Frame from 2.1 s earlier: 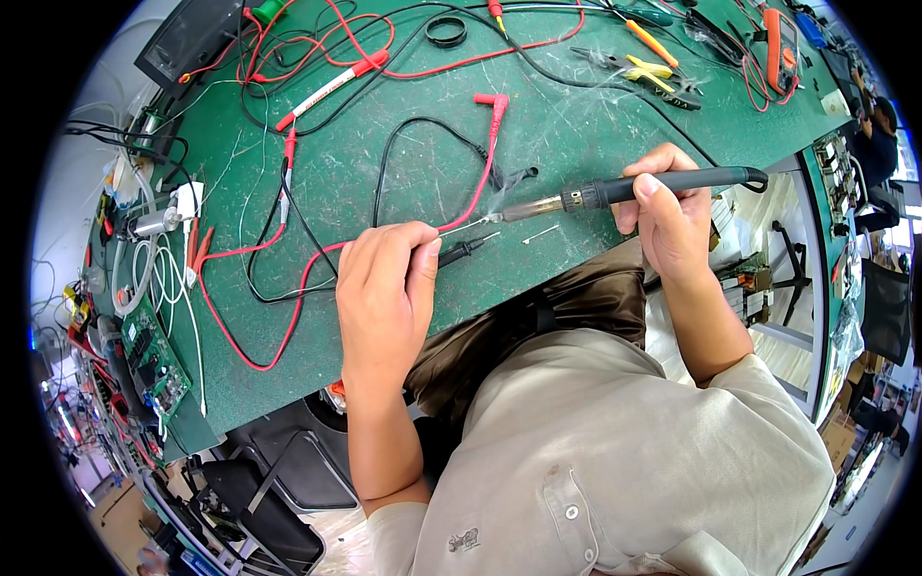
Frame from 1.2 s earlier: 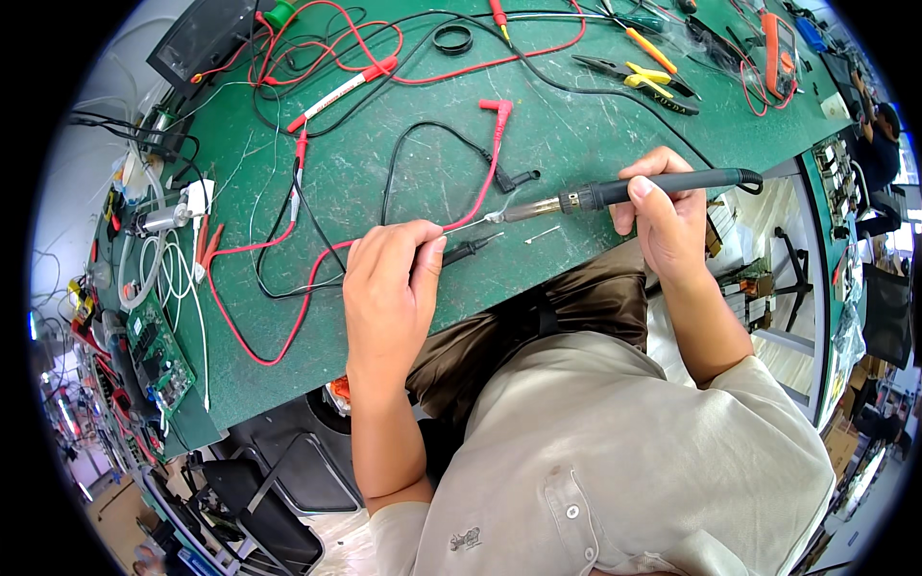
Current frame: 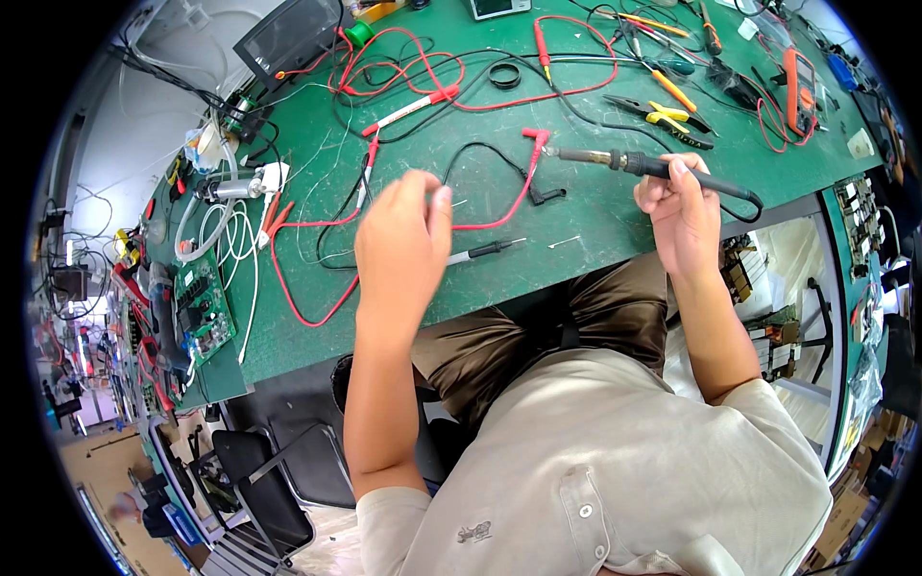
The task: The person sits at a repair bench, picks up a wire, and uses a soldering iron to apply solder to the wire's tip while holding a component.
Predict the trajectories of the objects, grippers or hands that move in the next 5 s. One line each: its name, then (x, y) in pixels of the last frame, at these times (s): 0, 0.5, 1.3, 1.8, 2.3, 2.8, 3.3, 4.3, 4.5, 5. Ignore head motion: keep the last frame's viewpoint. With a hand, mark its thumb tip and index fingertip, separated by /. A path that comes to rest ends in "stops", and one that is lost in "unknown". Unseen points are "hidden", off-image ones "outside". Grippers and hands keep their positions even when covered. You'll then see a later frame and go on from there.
black soldering iron: (648, 166) (656, 149) (661, 147) (657, 147) (656, 149) (657, 151) (657, 152) (628, 192) (604, 208) (596, 211)
black and grey test probe: (471, 253) (471, 253) (471, 253) (471, 253) (471, 253) (471, 253) (471, 253) (461, 272) (420, 262) (406, 226)
short metal wire pin: (565, 240) (565, 240) (508, 245) (474, 249) (496, 275) (489, 277) (490, 280) (460, 271) (439, 285) (424, 258)
long silver solder wire: (458, 203) (413, 219) stops
left hand: (448, 196)/(436, 197) (482, 290)/(479, 275) (565, 250)/(573, 234) (464, 254)/(461, 245) (484, 282)/(483, 276) (475, 284)/(473, 277) (475, 286)/(472, 281) (444, 275)/(441, 270) (425, 287)/(419, 284) (409, 262)/(405, 254)
right hand: (678, 162)/(665, 160) (681, 147)/(672, 148) (683, 146)/(674, 147) (683, 145)/(674, 146) (685, 149)/(676, 147) (685, 150)/(674, 148) (683, 150)/(674, 149) (640, 178)/(633, 180) (610, 196)/(607, 198) (615, 193)/(609, 194)

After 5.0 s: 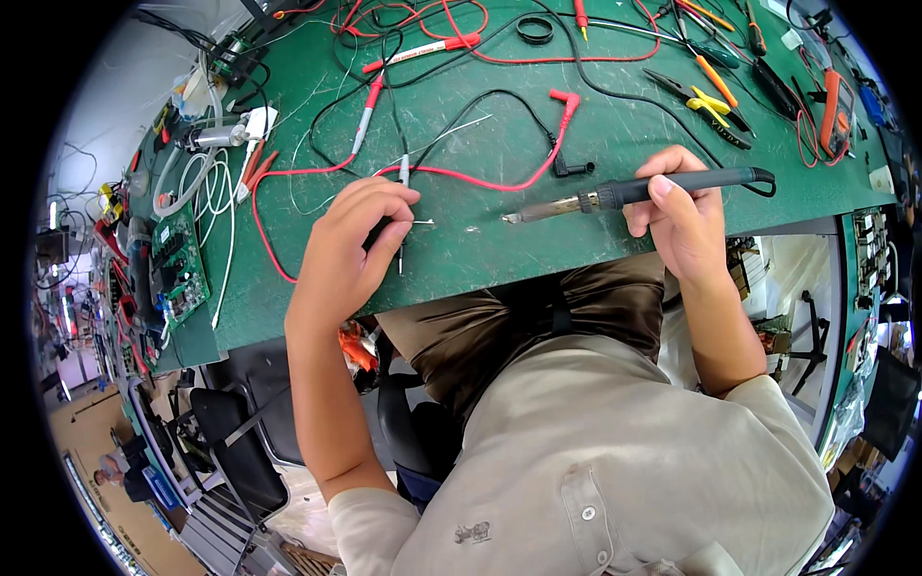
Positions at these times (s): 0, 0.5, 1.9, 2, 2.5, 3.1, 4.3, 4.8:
black soldering iron: (625, 193) (647, 187) (663, 179) (664, 180) (665, 174) (657, 188) stops
black and grey test probe: (405, 184) (438, 182) (439, 208) (418, 227) (372, 267) (372, 247) (366, 256) (377, 242)
short metal wire pin: (422, 222) (449, 231) (458, 255) (432, 269) (384, 283) (389, 251) (376, 252) (394, 246)
left hand: (404, 225)/(400, 216) (427, 230)/(425, 223) (440, 256)/(437, 251) (412, 274)/(409, 270) (373, 285)/(368, 286) (376, 258)/(374, 256) (360, 254)/(357, 254) (380, 251)/(375, 246)
right hand: (650, 177)/(642, 177) (681, 181)/(667, 173) (695, 180)/(682, 174) (696, 180)/(682, 174) (702, 175)/(687, 172) (692, 186)/(678, 177) stops

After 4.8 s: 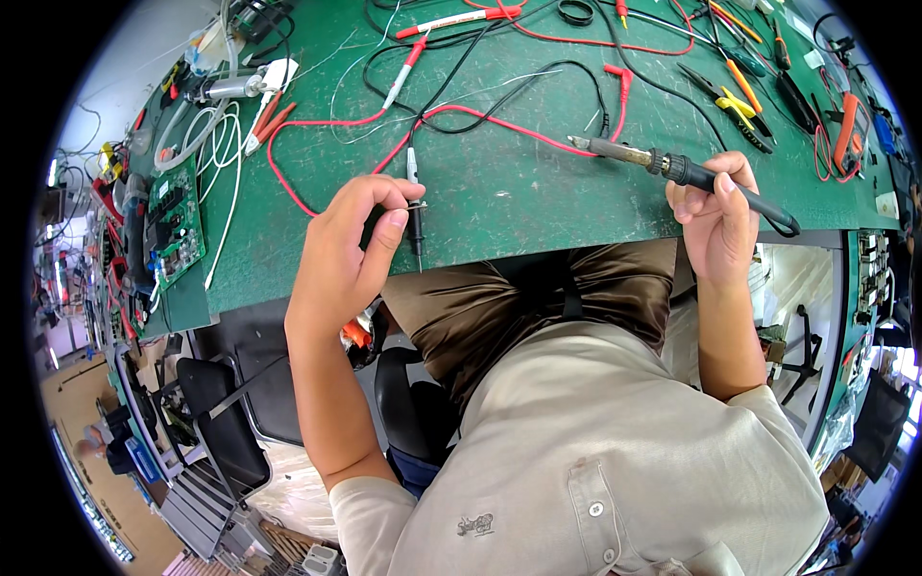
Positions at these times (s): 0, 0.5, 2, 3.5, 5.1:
black soldering iron: (690, 173) (692, 174) (605, 245) (573, 263) (573, 270)
black and grey test probe: (413, 187) (418, 182) (434, 192) stops
short metal wire pin: (416, 206) (437, 198) (432, 259) stops
left hand: (401, 210)/(396, 204) (419, 199)/(423, 189) (407, 259)/(407, 251) stops
right hand: (725, 176)/(711, 166) (728, 178)/(714, 165) (616, 240)/(617, 228) (576, 269)/(581, 248) (571, 282)/(578, 256)

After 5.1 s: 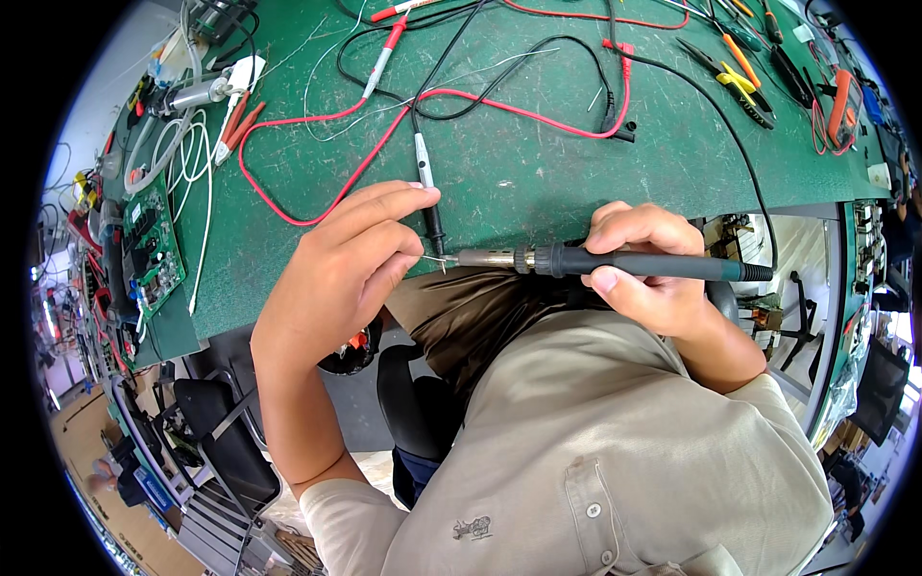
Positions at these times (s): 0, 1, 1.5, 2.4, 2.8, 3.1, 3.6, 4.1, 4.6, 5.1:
black soldering iron: (588, 262) (621, 231) (654, 101) (465, 132) (488, 123) (489, 102) (542, 41) (460, 50) (443, 72) (466, 93)
black and grey test probe: (428, 187) (429, 189) (434, 188) (450, 194) (458, 185) stops
short metal wire pin: (435, 259) (432, 260) (435, 260) (428, 263) (386, 247) (408, 259) (404, 266) (399, 257) (415, 254) (416, 261)
left hand: (404, 258)/(403, 250) (400, 262)/(402, 256) (401, 263)/(404, 260) (399, 270)/(399, 265) (368, 264)/(362, 262) (396, 276)/(388, 275) (387, 281)/(380, 282) (390, 278)/(376, 281) (401, 279)/(388, 274) (403, 287)/(389, 280)
right hand: (586, 276)/(592, 247) (643, 239)/(641, 212) (711, 158)/(662, 87) (473, 173)/(455, 165) (496, 177)/(479, 165) (479, 166)/(471, 144) outside/(505, 2) (456, 59)/(424, 55) (444, 47)/(416, 59) (473, 85)/(451, 78)

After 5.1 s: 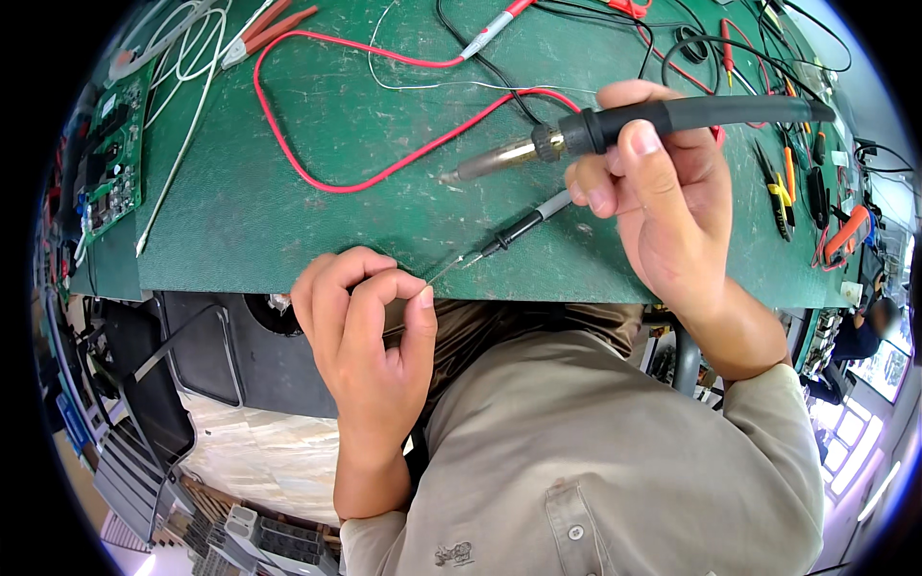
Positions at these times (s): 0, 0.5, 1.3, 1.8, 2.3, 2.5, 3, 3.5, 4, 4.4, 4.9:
black soldering iron: (612, 127) (618, 154) (638, 163) (588, 140) (575, 116) (592, 138) (653, 270) (620, 308) (617, 310) (612, 314) (602, 309)
black and grey test probe: (540, 213) (543, 217) (539, 213) (529, 203) (527, 193) (534, 204) stops
short metal wire pin: (445, 269) (443, 274) (442, 274) (424, 276) (397, 261) (398, 262) (432, 254) (440, 242) stops
left hand: (418, 292)/(412, 286) (414, 293)/(404, 294) (410, 294)/(401, 295) (395, 295)/(385, 295) (370, 280)/(362, 280) (369, 280)/(363, 280) (405, 275)/(394, 272) (413, 263)/(402, 259) stops
right hand: (635, 129)/(595, 96) (638, 156)/(598, 121) (663, 170)/(631, 129) (594, 148)/(568, 109) (594, 115)/(550, 85) (620, 140)/(578, 98) (651, 285)/(672, 256) (592, 325)/(631, 296) (584, 325)/(624, 296) (590, 324)/(623, 300) (583, 321)/(614, 293)

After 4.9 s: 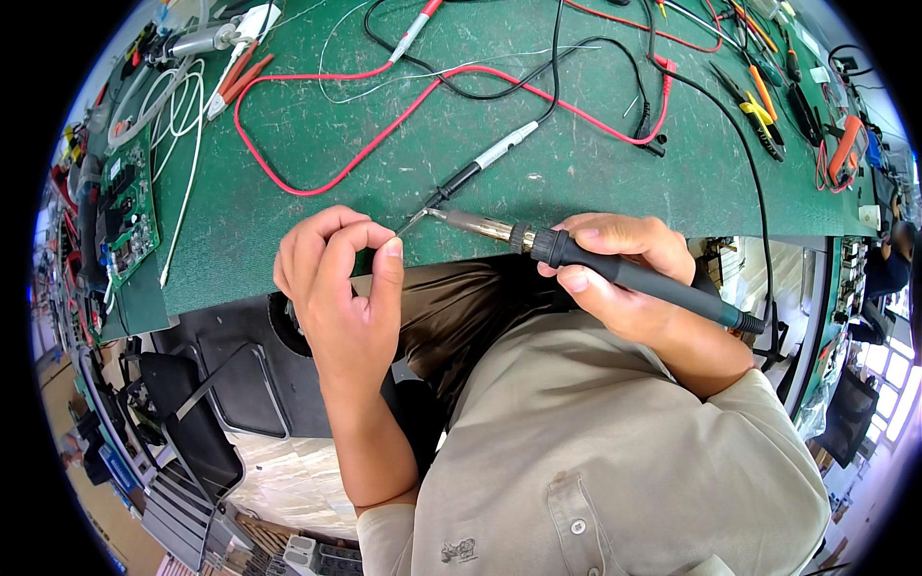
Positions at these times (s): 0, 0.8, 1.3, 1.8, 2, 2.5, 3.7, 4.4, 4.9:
black soldering iron: (576, 255) (573, 252) (569, 253) (579, 248) (573, 249) (566, 246) (561, 255) (556, 254) (552, 255)
left hand: (394, 243)/(382, 243) (393, 244)/(383, 241) (387, 241)/(377, 237) (387, 239)/(376, 236) (387, 239)/(376, 236) (385, 236)/(375, 232) (381, 232)/(371, 229) stops
right hand: (562, 272)/(581, 234) (555, 269)/(574, 233) (544, 275)/(567, 236) (562, 265)/(578, 231) (554, 268)/(572, 232) (539, 271)/(564, 232) (544, 272)/(561, 230) (537, 273)/(556, 230) (531, 272)/(550, 232)

